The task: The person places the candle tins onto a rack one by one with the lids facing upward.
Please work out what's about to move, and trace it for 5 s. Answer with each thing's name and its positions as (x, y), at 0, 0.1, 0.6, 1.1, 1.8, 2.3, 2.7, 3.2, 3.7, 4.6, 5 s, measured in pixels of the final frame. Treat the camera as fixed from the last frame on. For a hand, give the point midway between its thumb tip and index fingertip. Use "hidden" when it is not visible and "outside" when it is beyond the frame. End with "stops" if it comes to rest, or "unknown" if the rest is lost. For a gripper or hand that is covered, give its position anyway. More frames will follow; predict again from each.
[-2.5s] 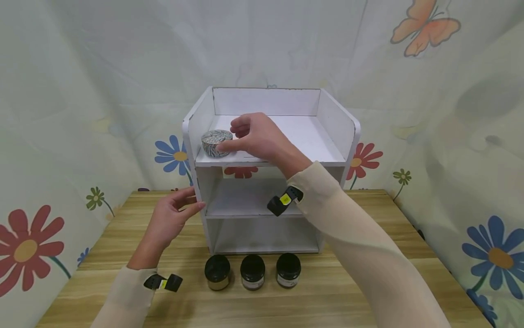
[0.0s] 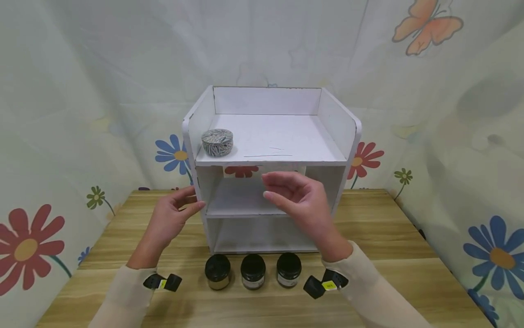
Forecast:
right hand: (261, 186) (263, 189) (269, 202) (271, 213) (274, 225) (274, 233) (277, 239) (280, 244) (283, 248) (281, 257) (281, 259)

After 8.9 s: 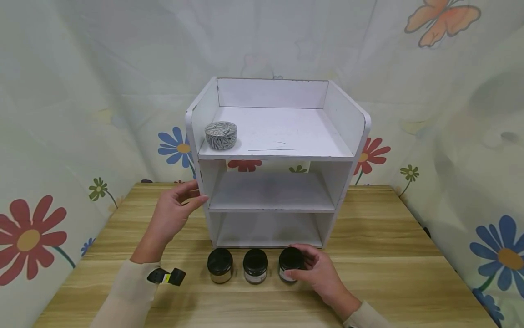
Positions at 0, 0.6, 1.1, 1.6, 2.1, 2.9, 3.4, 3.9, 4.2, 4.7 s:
dark green candle jar with black lid: (291, 264) (291, 263) (291, 262) (294, 260) (293, 261) (292, 260) (294, 258) (295, 254) (295, 252) (295, 250)
right hand: (283, 257) (282, 256) (283, 255) (285, 253) (285, 254) (285, 252) (286, 250) (287, 246) (287, 244) (287, 242)

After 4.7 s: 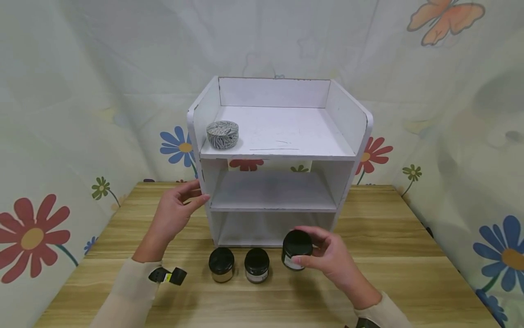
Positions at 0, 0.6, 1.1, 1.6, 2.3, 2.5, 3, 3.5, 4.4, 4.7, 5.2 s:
dark green candle jar with black lid: (296, 250) (297, 247) (297, 246) (297, 245) (297, 243) (296, 241) (296, 240) (295, 237) (295, 233) stops
right hand: (288, 241) (289, 238) (289, 237) (290, 235) (289, 232) (289, 231) (289, 229) (288, 227) (288, 223) stops

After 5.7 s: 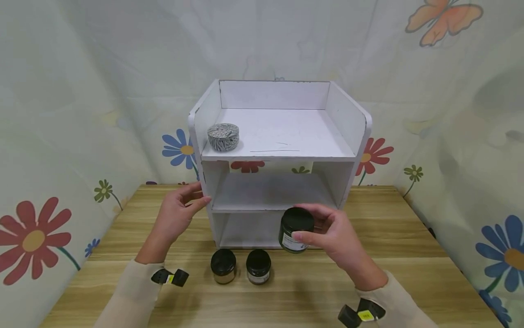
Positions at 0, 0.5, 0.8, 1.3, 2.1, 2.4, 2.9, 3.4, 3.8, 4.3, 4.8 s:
dark green candle jar with black lid: (296, 230) (296, 226) (295, 224) (293, 222) (291, 215) (291, 212) (288, 208) (288, 205) (288, 203) (286, 199) (285, 195)
right hand: (289, 220) (289, 216) (288, 214) (286, 211) (283, 205) (282, 202) (280, 198) (280, 195) (280, 192) (277, 189) (277, 184)

